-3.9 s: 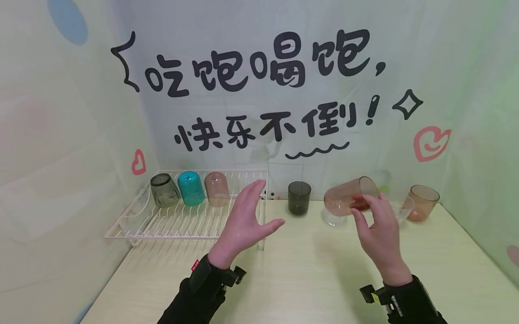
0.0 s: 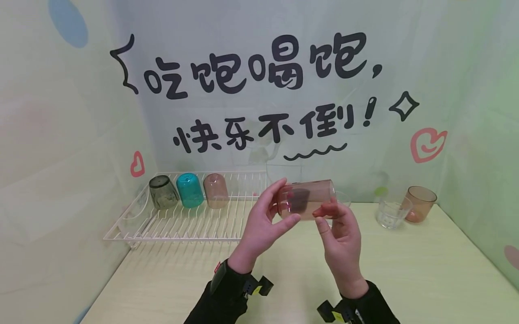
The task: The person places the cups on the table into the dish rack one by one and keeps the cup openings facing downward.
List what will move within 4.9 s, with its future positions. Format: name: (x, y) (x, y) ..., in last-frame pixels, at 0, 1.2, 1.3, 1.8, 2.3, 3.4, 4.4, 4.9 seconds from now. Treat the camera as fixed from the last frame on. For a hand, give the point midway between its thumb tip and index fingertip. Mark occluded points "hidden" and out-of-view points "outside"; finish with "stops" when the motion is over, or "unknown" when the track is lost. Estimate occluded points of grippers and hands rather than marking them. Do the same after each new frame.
pink translucent cup: (306, 200) (297, 199) (295, 199) (285, 196) (275, 192) (256, 184) (249, 180) (248, 181)
left hand: (287, 196) (281, 194) (278, 194) (269, 190) (262, 185) (246, 176) (242, 170) (241, 171)
right hand: (315, 211) (313, 215) (314, 216) (318, 218) (322, 220) (326, 224) (331, 229) unknown

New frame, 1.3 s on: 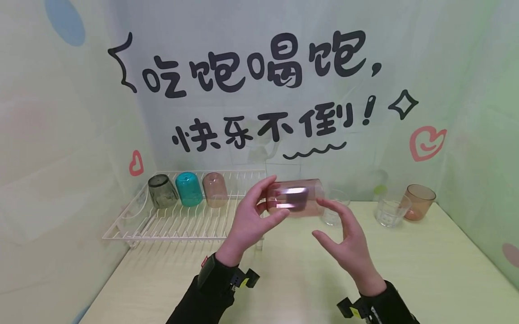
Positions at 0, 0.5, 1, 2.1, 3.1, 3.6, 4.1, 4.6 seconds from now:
pink translucent cup: (294, 198) (284, 196) (274, 191) (255, 183) (248, 179) (247, 180) stops
left hand: (277, 193) (268, 189) (261, 184) (245, 175) (242, 170) (241, 170) (239, 170) (244, 175)
right hand: (313, 215) (317, 217) (321, 219) (325, 223) (330, 228) unknown

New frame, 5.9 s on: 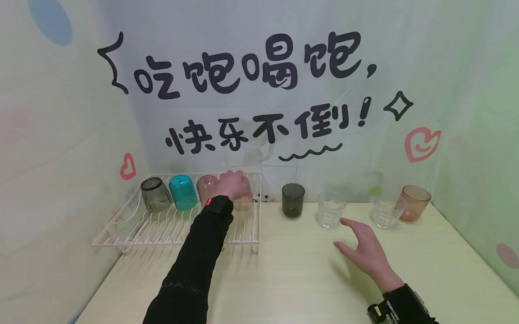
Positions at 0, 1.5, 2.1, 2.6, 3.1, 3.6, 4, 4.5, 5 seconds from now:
left hand: (246, 191) (246, 180) (245, 179) (247, 180) (250, 183) (254, 188) (257, 195) (261, 201) (265, 207)
right hand: (332, 229) (329, 222) (328, 219) (328, 216) (326, 214) (324, 212) (322, 211) stops

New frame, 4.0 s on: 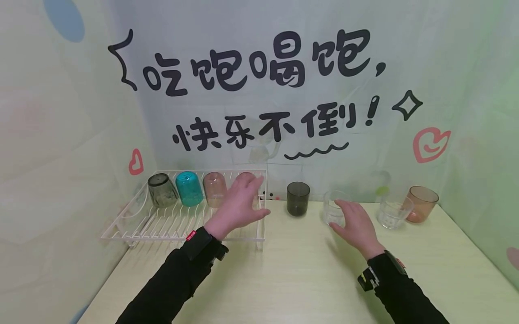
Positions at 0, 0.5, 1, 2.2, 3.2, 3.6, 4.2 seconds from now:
clear faceted glass tumbler: (337, 209) (337, 209) (337, 209) (336, 209) (340, 210) (340, 212) (336, 220)
left hand: (263, 193) (267, 199) (270, 205) (275, 212) (282, 210) (283, 209) unknown
right hand: (327, 210) (326, 209) (325, 209) (328, 210) (333, 213) (334, 214) (339, 218)

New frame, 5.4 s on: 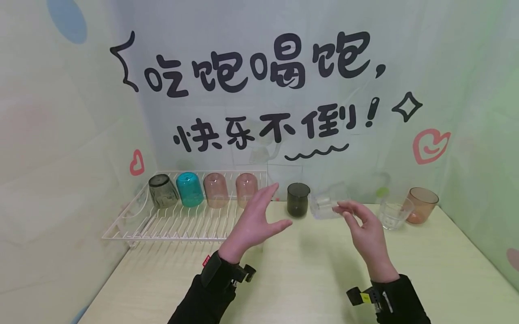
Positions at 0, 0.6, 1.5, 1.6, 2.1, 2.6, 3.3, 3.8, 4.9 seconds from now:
clear faceted glass tumbler: (329, 202) (322, 197) (313, 199) (312, 200) (310, 201) (306, 202) (292, 201) (281, 201) (249, 204)
left hand: (280, 201) (283, 198) (292, 196) (292, 196) (291, 199) (288, 200) (275, 199) (265, 197) (238, 200)
right hand: (334, 206) (329, 204) (321, 207) (322, 208) (319, 209) (319, 211) (318, 214) (324, 216) (337, 226)

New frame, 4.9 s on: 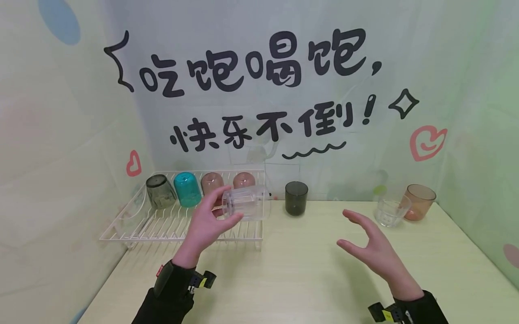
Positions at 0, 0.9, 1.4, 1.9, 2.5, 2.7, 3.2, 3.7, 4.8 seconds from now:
clear faceted glass tumbler: (246, 203) (217, 206) (202, 206) (185, 204) (166, 205) (161, 206) (153, 211) (148, 218) (147, 221)
left hand: (235, 199) (210, 201) (195, 200) (179, 197) (161, 196) (157, 197) (152, 201) (148, 206) (149, 210)
right hand: (334, 224) (352, 227) (360, 226) (366, 228) (372, 228) (375, 228) (379, 230) (381, 230) (382, 219)

